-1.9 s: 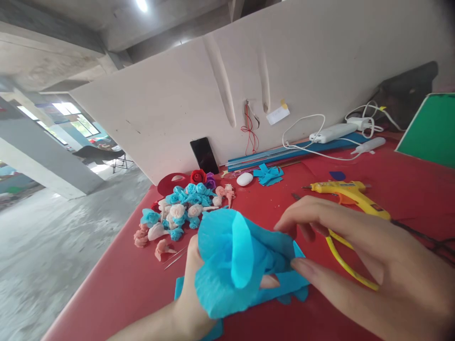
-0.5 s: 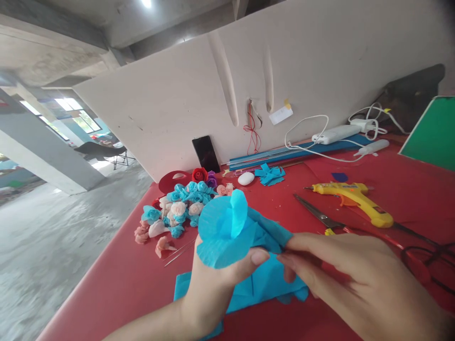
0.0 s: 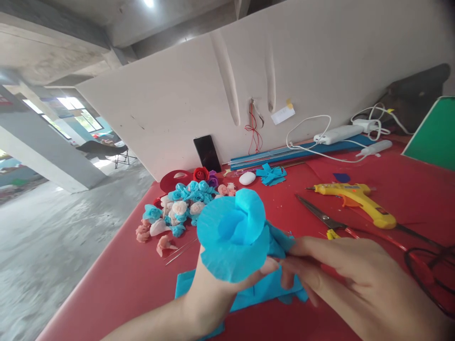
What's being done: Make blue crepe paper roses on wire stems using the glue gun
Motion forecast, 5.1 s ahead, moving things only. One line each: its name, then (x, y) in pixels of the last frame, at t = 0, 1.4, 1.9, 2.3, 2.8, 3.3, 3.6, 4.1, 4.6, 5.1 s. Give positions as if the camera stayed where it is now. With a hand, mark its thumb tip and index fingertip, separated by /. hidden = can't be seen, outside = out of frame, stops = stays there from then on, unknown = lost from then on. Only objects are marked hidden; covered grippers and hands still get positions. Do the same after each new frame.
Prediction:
blue crepe paper rose on wire stem: (238, 236) (244, 229) (244, 216) (248, 225) (258, 244) (269, 262) (269, 259) (271, 258) (270, 257) (264, 238)
left hand: (274, 256)/(262, 240) (284, 250)/(283, 257) (271, 230)/(266, 241) (278, 240)/(287, 242) (261, 217)/(277, 224) (291, 270)/(295, 265) (285, 266)/(288, 259) (278, 262)/(287, 260) (278, 259)/(284, 256) (275, 239)/(277, 234)
right hand: (285, 256)/(291, 289) (288, 250)/(283, 270) (290, 257)/(288, 265) (277, 245)/(299, 272) unknown

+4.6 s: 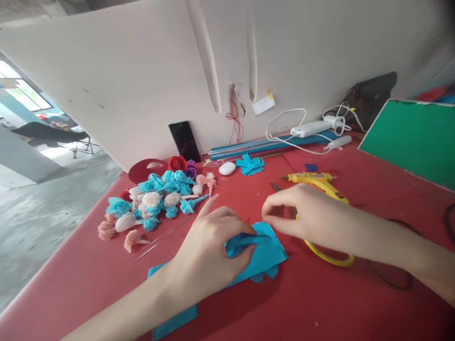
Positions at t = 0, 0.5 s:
blue crepe paper rose on wire stem: (243, 242) (238, 225)
left hand: (250, 244)/(256, 240) (248, 225)/(251, 220)
right hand: (268, 215)/(270, 225) (332, 193)/(334, 191)

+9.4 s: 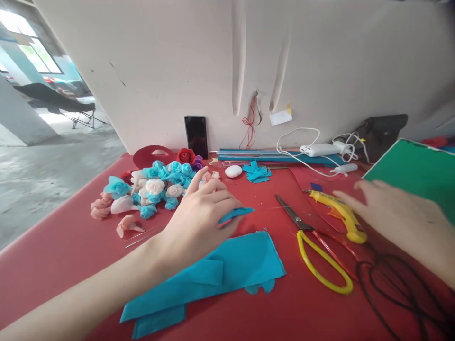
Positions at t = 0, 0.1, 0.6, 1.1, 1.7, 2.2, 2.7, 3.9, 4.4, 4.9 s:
blue crepe paper rose on wire stem: (233, 215) (236, 223) (247, 246) (246, 244) (247, 243) (249, 244) (249, 247) (250, 206) (252, 180) (263, 167)
left hand: (241, 210)/(245, 214) (247, 219)/(251, 220) (260, 241)/(264, 243) (259, 242)/(267, 247) (260, 247)/(270, 250) (265, 248)/(270, 252) (268, 255)/(272, 256) (255, 243)/(277, 249) unknown
right hand: (332, 186)/(351, 199) (338, 195)/(335, 193) (287, 237)/(278, 233) (288, 245)/(278, 242) (283, 247)/(284, 248) (280, 258)/(284, 246) (278, 268)/(283, 254) (281, 220)/(278, 233) (273, 209)/(272, 223) (277, 205)/(273, 217)

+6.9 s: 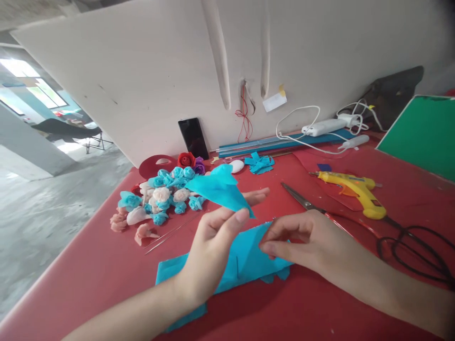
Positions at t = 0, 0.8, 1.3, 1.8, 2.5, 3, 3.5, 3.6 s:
blue crepe paper rose on wire stem: (223, 189) (217, 180) (237, 190) (241, 194) (250, 197) (250, 209) (264, 226) (264, 229)
left hand: (248, 209)/(260, 234) (246, 202)/(245, 235) (251, 217)/(277, 211) (265, 230)/(287, 229) (229, 202)/(221, 163) (243, 226)/(234, 228) (250, 234)/(255, 249) (246, 233)/(253, 251)
right hand: (259, 245)/(263, 255) (273, 210)/(262, 207) (262, 250)/(249, 259) (259, 251)/(241, 249) (263, 242)/(260, 266) (262, 267)/(255, 248) (262, 250)/(262, 259) (262, 252)/(260, 264)

